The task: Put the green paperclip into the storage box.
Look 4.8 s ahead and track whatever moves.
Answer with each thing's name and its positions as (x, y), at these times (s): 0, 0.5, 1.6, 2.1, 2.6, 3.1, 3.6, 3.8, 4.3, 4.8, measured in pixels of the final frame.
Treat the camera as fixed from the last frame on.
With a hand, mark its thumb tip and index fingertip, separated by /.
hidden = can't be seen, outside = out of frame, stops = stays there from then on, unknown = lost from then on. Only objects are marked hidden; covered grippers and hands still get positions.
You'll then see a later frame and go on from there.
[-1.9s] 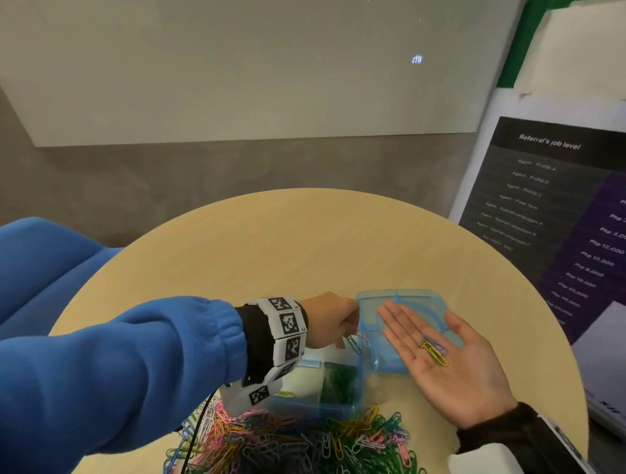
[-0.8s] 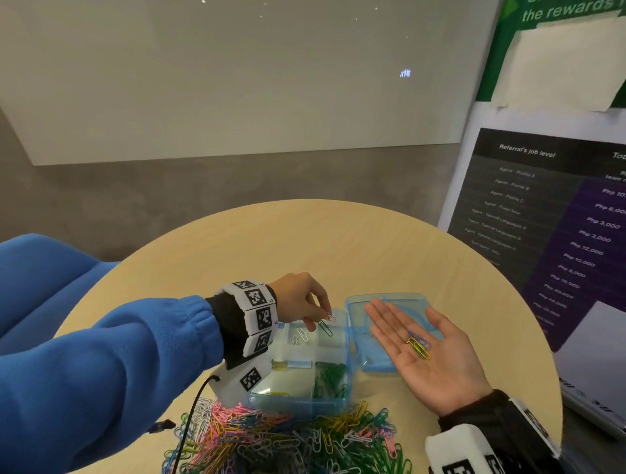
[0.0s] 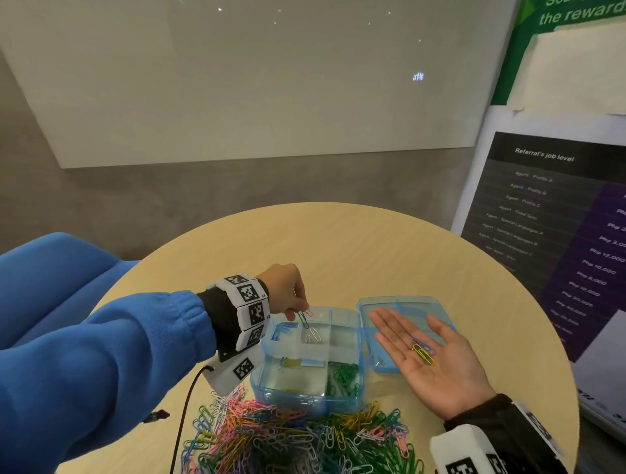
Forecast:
green paperclip: (303, 320) (325, 313) hidden hidden hidden hidden hidden hidden hidden hidden
small bunch of mixed-color paperclips: (423, 353) (427, 350) (397, 353) (380, 360) (389, 366) (391, 364) stops
left hand: (306, 304)/(301, 309) (327, 295)/(323, 302) (385, 331)/(391, 327) (364, 321)/(368, 326) (295, 333)/(297, 339) (291, 364)/(275, 337) (283, 358)/(276, 345) (284, 365)/(276, 350) (295, 378)/(279, 364) (301, 359)/(293, 355)
right hand: (423, 313)/(386, 311) (420, 298)/(387, 308) (420, 310)/(363, 314) (402, 313)/(349, 321) (405, 320)/(356, 325) (400, 319)/(359, 320) (402, 315)/(361, 316) stops

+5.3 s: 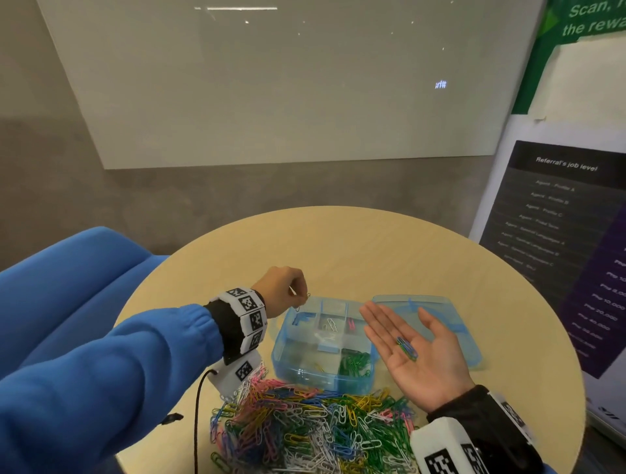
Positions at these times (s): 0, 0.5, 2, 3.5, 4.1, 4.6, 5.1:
small bunch of mixed-color paperclips: (406, 349) (408, 347) hidden (356, 329) (368, 372) (383, 365) (391, 345)
left hand: (302, 297)/(302, 295) (301, 286)/(303, 295) (347, 295)/(351, 318) (296, 346)/(303, 350) (361, 364)/(365, 364) (303, 284)/(310, 284) (300, 354)/(308, 339)
right hand: (414, 305)/(376, 305) (415, 303)/(379, 302) (342, 335)/(344, 341) (361, 285)/(322, 299) (389, 315)/(328, 326) (392, 320)/(352, 328) (422, 292)/(382, 305)

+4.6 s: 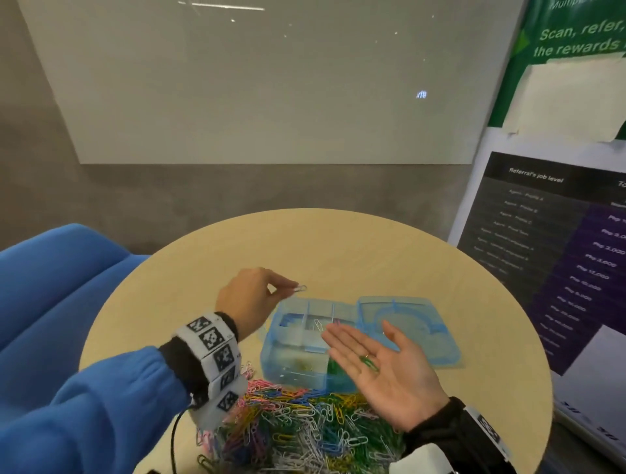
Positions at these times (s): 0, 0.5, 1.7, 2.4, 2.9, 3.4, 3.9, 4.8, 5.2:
small bunch of mixed-color paperclips: (370, 364) (377, 344) hidden hidden hidden hidden hidden hidden hidden
bunch of green paperclips: hidden hidden (375, 433) (361, 404) (344, 363) (333, 389) (337, 406) (279, 376) (292, 383)
left hand: (292, 285)/(298, 285) (289, 354)/(296, 340) outside (339, 446)/(351, 444) (313, 340)/(345, 374) (318, 353)/(359, 366) (325, 361)/(362, 369) (263, 339)/(309, 347) (272, 342)/(317, 356)
right hand: (379, 320)/(340, 327) (407, 293)/(368, 305) (349, 457)/(363, 409) (361, 417)/(364, 399) (347, 375)/(349, 364) (342, 371)/(332, 368) (320, 388)/(320, 388) (279, 364)/(278, 358) (285, 366)/(276, 359)

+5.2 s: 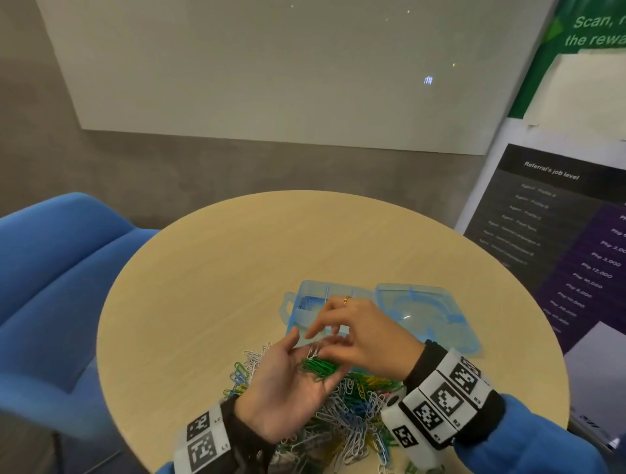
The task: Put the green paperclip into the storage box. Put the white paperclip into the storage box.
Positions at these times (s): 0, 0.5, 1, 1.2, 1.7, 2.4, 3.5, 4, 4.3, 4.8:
bunch of green paperclips: (320, 366) (324, 379) (304, 371) (310, 367) (319, 372) (311, 343) (365, 346) stops
bunch of white paperclips: hidden hidden hidden hidden hidden hidden (359, 424) (359, 424) (348, 421) (346, 396)
left hand: (302, 326)/(346, 341) (306, 340)/(353, 356) (280, 327)/(330, 343) (281, 321)/(336, 342) (308, 332)/(351, 350) (302, 308)/(334, 316) (319, 359)/(328, 381) outside outside/(357, 461) (340, 442)/(345, 438)
right hand: (317, 350)/(308, 343) (355, 298)/(351, 298) (347, 292)/(344, 291) (321, 338)/(320, 338) (328, 346)/(333, 347) (374, 292)/(372, 292) (400, 403)/(399, 392) (355, 452)/(322, 393) (336, 419)/(322, 395) (347, 387)/(337, 382)

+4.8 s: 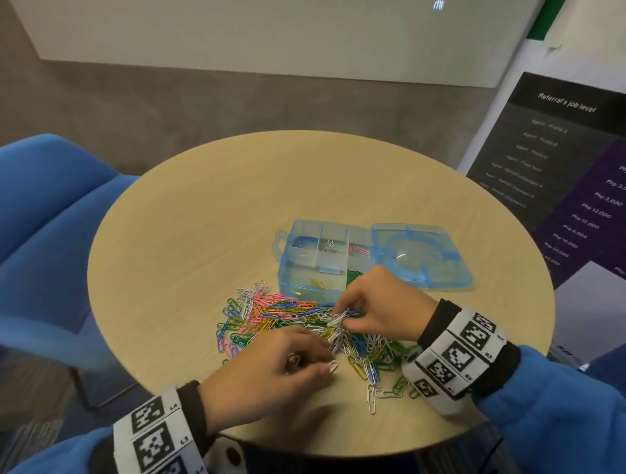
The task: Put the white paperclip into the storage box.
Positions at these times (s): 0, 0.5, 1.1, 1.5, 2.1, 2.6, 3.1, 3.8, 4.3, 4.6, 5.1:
bunch of white paperclips: (336, 324) (334, 290) (336, 311) (341, 307) (332, 304) (324, 303) (323, 300) (318, 300) stops
green paperclip: hidden hidden hidden hidden hidden hidden hidden hidden (319, 298) (325, 295) (362, 258)
left hand: (331, 365)/(336, 361) (316, 279)/(356, 308) (344, 294)/(371, 287) (344, 287)/(376, 285) (334, 287)/(368, 277) (328, 283)/(360, 274) (323, 282)/(356, 272) (323, 278)/(354, 271) (314, 285)/(336, 281) (318, 280)/(345, 276) (319, 281)/(352, 270)
right hand: (339, 318)/(330, 314) (338, 293)/(330, 286) (351, 298)/(341, 289) (355, 292)/(349, 296) (349, 228)/(342, 224) (348, 298)/(348, 297) (330, 222)/(327, 219) (331, 281)/(332, 280) (318, 298)/(325, 290) (321, 299)/(326, 291) (363, 252)/(372, 250)

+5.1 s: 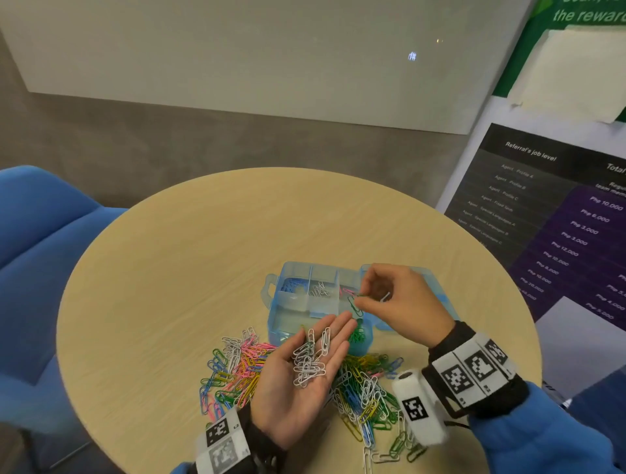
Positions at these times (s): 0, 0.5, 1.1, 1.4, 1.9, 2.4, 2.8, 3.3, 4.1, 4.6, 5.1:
bunch of white paperclips: (311, 358) (314, 360) (323, 365) (325, 363) (295, 340) (293, 249) (321, 272) (326, 291) stops
green paperclip: hidden hidden (324, 332) (350, 304) hidden hidden hidden hidden hidden hidden hidden
left hand: (312, 331)/(345, 318) (313, 326)/(344, 317) (340, 336)/(357, 328) (329, 340)/(353, 328) (292, 304)/(327, 302) (285, 230)/(309, 231) (318, 228)/(332, 245) (340, 236)/(346, 253) (273, 415)/(254, 341) (276, 370)/(269, 348) (270, 352)/(265, 343)
right hand: (356, 299)/(365, 298) (317, 339)/(318, 332) (325, 322)/(321, 328) (352, 291)/(348, 299) (366, 314)/(372, 324) (361, 343)/(356, 325) (364, 342)/(359, 335) (391, 341)/(383, 333) (384, 356)/(379, 349) (378, 361)/(371, 352) (376, 365)/(369, 356)

